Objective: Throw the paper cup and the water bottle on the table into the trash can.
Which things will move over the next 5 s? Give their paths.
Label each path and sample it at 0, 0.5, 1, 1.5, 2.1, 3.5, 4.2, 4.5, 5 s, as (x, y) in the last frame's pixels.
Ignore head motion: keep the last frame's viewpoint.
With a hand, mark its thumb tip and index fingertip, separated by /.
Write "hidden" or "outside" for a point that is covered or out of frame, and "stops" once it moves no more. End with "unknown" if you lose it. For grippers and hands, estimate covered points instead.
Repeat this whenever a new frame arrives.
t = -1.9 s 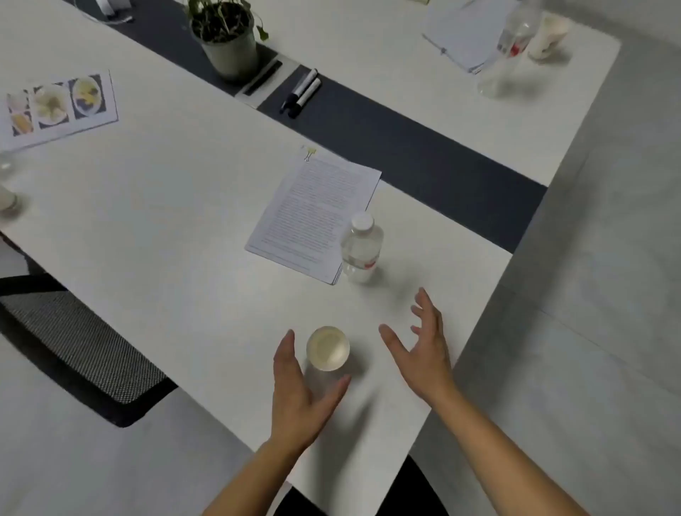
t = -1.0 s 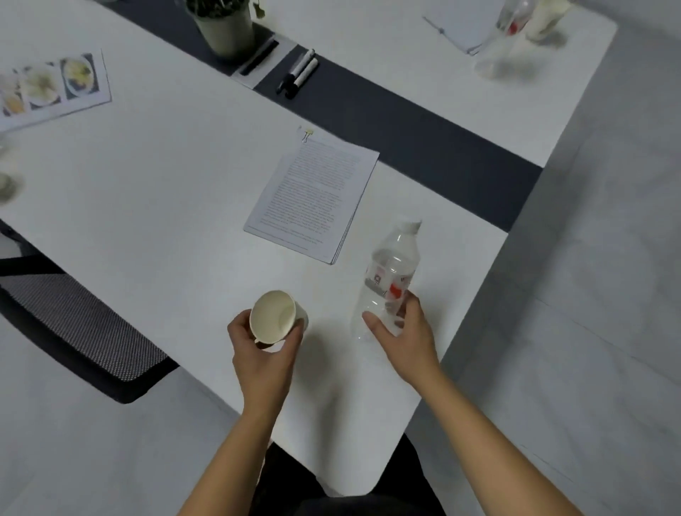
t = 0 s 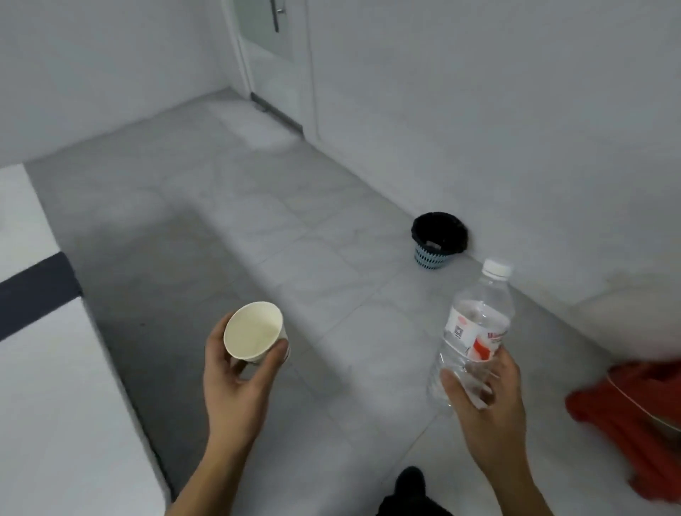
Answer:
paper cup: (256, 333) (443, 230) (472, 139) (450, 193) (435, 232) hidden hidden hidden hidden
clear water bottle with red label: (472, 335) (592, 236) (562, 125) (495, 181) (447, 222) (447, 222) hidden hidden hidden
left hand: (286, 348)/(247, 315) (472, 241)/(435, 214) (490, 137)/(467, 129) (462, 191)/(445, 187) (440, 238)/(423, 242) (561, 206)/(542, 214) outside outside unknown
right hand: (443, 378)/(482, 341) (552, 275)/(585, 253) (543, 164)/(567, 144) (487, 203)/(497, 193) (451, 241)/(457, 236) (519, 162)/(499, 152) (413, 332)/(370, 325) (280, 481)/(234, 473) outside

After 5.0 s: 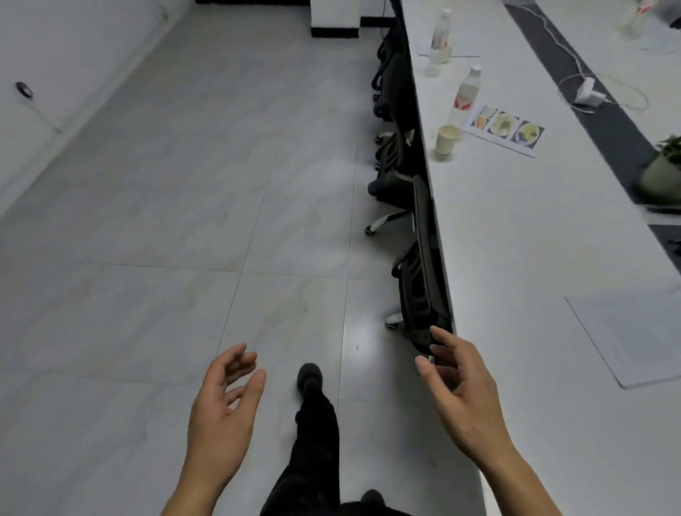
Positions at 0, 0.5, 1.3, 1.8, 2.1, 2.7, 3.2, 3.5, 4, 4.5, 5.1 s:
paper cup: (447, 141) (447, 141) (447, 141) (450, 143) (467, 116) (325, 117) (203, 171) (173, 223) (37, 457) outside hidden
clear water bottle with red label: (465, 98) (465, 98) (465, 98) (469, 93) (480, 46) (416, 57) (308, 119) (276, 166) (182, 422) outside hidden
left hand: (260, 375)/(249, 349) (295, 127)/(294, 106) (446, 61)/(452, 55) (472, 92)/(483, 83) (481, 44)/(488, 38) (407, 42)/(434, 48) (286, 106)/(314, 113) (254, 148)/(285, 165) (141, 403)/(192, 451) outside unknown
right hand: (423, 363)/(432, 329) (395, 156)/(416, 133) (459, 86)/(492, 92) (443, 127)/(468, 132) (460, 98)/(486, 101) (336, 98)/(332, 100) (219, 150)/(189, 155) (188, 197)/(153, 216) (61, 414)/outside outside unknown

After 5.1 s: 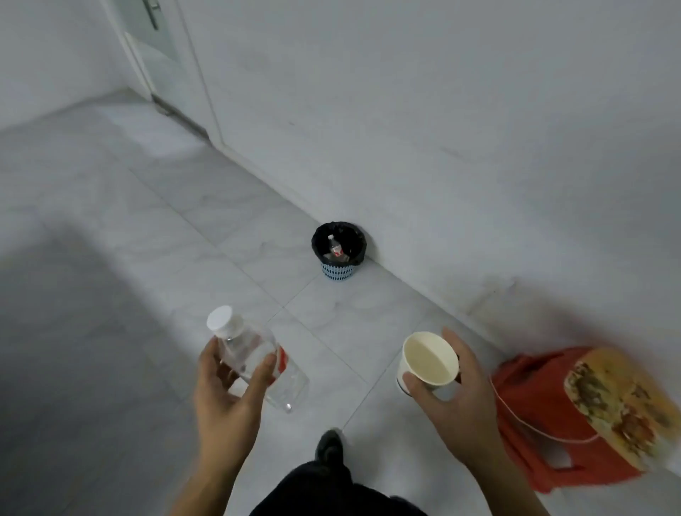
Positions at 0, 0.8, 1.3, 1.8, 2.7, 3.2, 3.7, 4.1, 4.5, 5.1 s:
paper cup: (427, 363) (399, 160) (358, 229) (351, 249) (351, 249) hidden hidden hidden hidden hidden
clear water bottle with red label: (257, 357) (343, 139) (329, 216) (332, 239) (332, 239) hidden hidden hidden hidden hidden
left hand: (273, 360)/(242, 329) (355, 136)/(332, 135) (337, 213)/(321, 214) (337, 242)/(326, 242) (293, 135)/(288, 131) (361, 358)/(351, 359) outside unknown
right hand: (405, 379)/(440, 332) (391, 154)/(398, 139) (351, 224)/(360, 216) (354, 237)/(360, 235) (348, 118)/(338, 117) (297, 250)/(268, 246) (153, 497)/(93, 514) outside unknown

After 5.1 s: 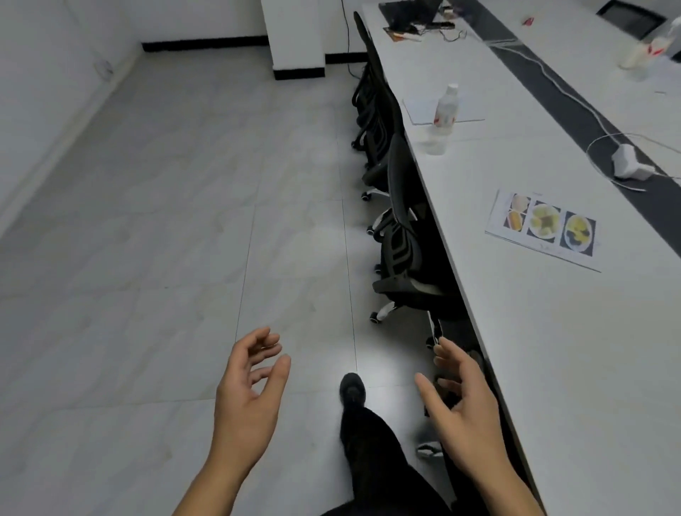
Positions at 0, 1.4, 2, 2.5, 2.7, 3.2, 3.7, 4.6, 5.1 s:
paper cup: (447, 119) (447, 119) (447, 119) (443, 76) (432, 76) (386, 107) (331, 191) hidden hidden
clear water bottle with red label: (443, 119) (443, 119) (443, 119) (447, 91) (422, 90) (285, 138) (204, 240) outside hidden
left hand: (284, 360)/(273, 333) (376, 65)/(383, 52) (434, 119)/(454, 105) (440, 75)/(454, 64) (427, 74)/(446, 64) (369, 98)/(403, 103) (306, 179)/(351, 191) unknown
right hand: (419, 384)/(437, 342) (401, 94)/(423, 95) (433, 107)/(466, 121) (441, 81)/(454, 93) (418, 76)/(425, 97) (298, 127)/(283, 146) (222, 222)/(196, 253) outside unknown

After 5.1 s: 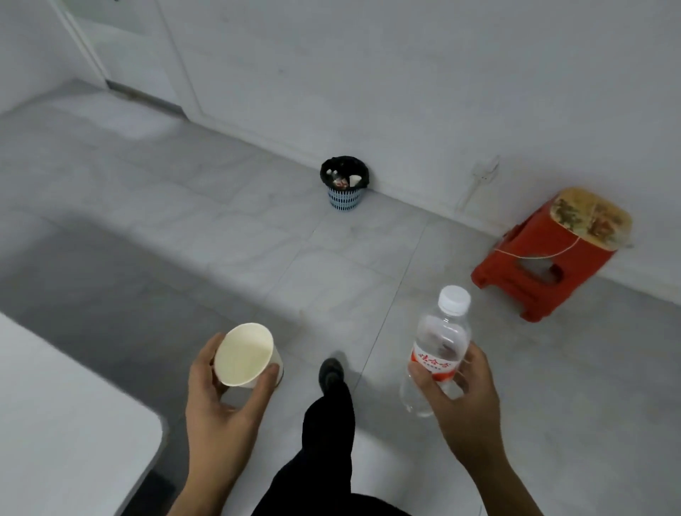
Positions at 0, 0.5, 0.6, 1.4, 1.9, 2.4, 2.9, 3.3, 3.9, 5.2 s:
paper cup: (248, 356) (320, 89) (329, 85) (337, 98) (334, 174) (333, 174) (333, 174) (333, 174) hidden hidden
clear water bottle with red label: (436, 351) (440, 127) (433, 121) (382, 89) (360, 152) (345, 175) stops
left hand: (275, 378)/(230, 339) (336, 94)/(306, 80) (344, 88)/(315, 78) (346, 98)/(328, 95) (339, 174)/(328, 172) (335, 175)/(328, 173) (316, 89)/(307, 88) (285, 68)/(270, 60) (134, 52)/(114, 51) outside
right hand: (415, 375)/(444, 337) (422, 124)/(444, 123) (416, 115)/(437, 116) (373, 85)/(384, 84) (353, 149)/(362, 150) (349, 169)/(352, 172) (359, 77)/(360, 75) (334, 51)/(329, 47) (187, 24)/(177, 13) outside

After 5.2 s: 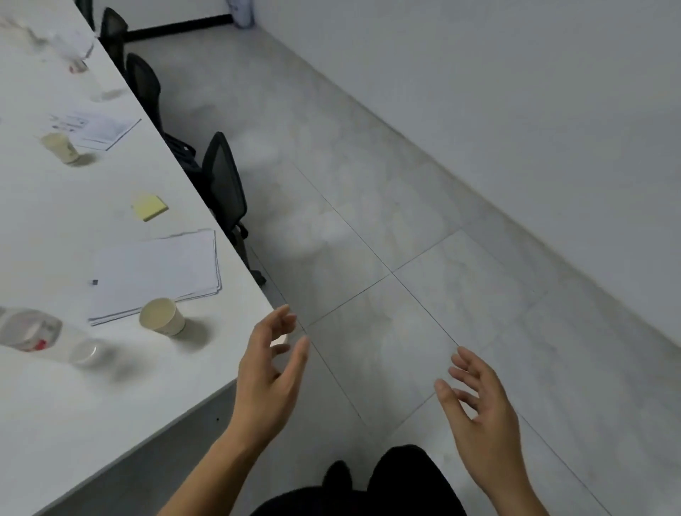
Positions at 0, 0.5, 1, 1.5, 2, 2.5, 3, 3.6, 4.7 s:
paper cup: (163, 317) (163, 317) (163, 317) (164, 317) (161, 239) (150, 210) (171, 247) outside hidden
clear water bottle with red label: (45, 336) (45, 336) (45, 336) (45, 336) (45, 336) (81, 292) (285, 332) outside hidden
left hand: (304, 341)/(289, 309) (260, 232)/(240, 217) (167, 288)/(139, 292) (121, 330)/(92, 356) (56, 289)/(12, 350) (96, 254)/(73, 294) (273, 286)/(281, 338) outside unknown
right hand: (438, 386)/(455, 352) (336, 201)/(333, 178) (194, 220)/(170, 203) (173, 306)/(136, 310) (167, 240)/(142, 227) (163, 210)/(133, 196) (193, 233)/(149, 238) outside unknown

